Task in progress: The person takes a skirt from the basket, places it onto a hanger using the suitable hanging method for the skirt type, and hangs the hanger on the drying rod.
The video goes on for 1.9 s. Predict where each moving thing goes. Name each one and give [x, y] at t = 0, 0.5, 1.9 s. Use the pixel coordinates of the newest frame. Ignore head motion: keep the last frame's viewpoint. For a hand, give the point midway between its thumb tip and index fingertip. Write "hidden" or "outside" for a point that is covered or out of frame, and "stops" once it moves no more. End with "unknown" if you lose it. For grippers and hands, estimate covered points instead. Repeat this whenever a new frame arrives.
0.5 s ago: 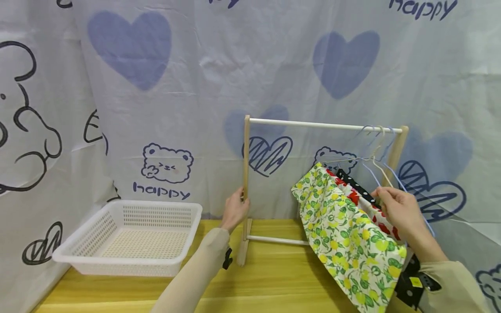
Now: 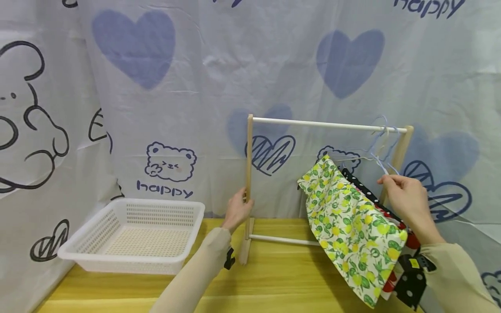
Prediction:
right hand: [373, 177] [379, 178] [378, 194]

